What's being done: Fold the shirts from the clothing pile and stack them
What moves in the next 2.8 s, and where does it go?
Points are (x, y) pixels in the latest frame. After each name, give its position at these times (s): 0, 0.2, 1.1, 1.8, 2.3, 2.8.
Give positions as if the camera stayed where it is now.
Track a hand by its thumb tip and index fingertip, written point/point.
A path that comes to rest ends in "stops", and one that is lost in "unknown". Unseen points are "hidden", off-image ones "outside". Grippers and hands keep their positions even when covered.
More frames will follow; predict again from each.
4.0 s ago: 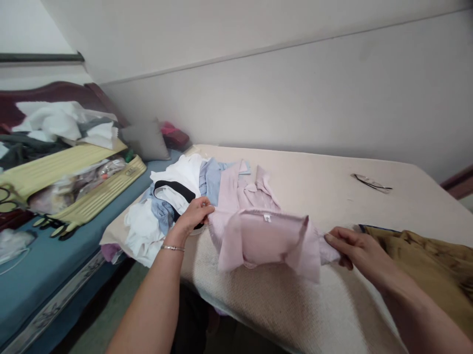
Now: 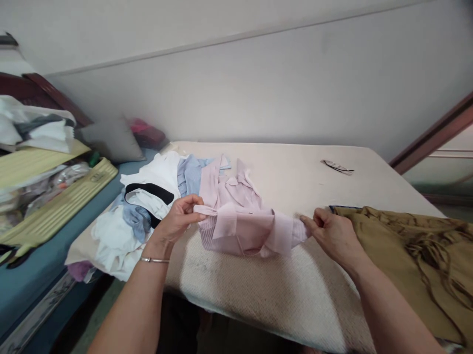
pink striped collared shirt: (244, 218) (242, 224) (245, 223) (242, 221) (218, 344) hidden
left hand: (205, 216)/(201, 209) (205, 226)/(205, 225) (217, 226)/(222, 220) (209, 212)/(211, 211) outside/(119, 316) unknown
right hand: (302, 215)/(319, 228) (298, 230)/(305, 231) (305, 234)/(308, 241) (299, 234)/(304, 240) outside unknown

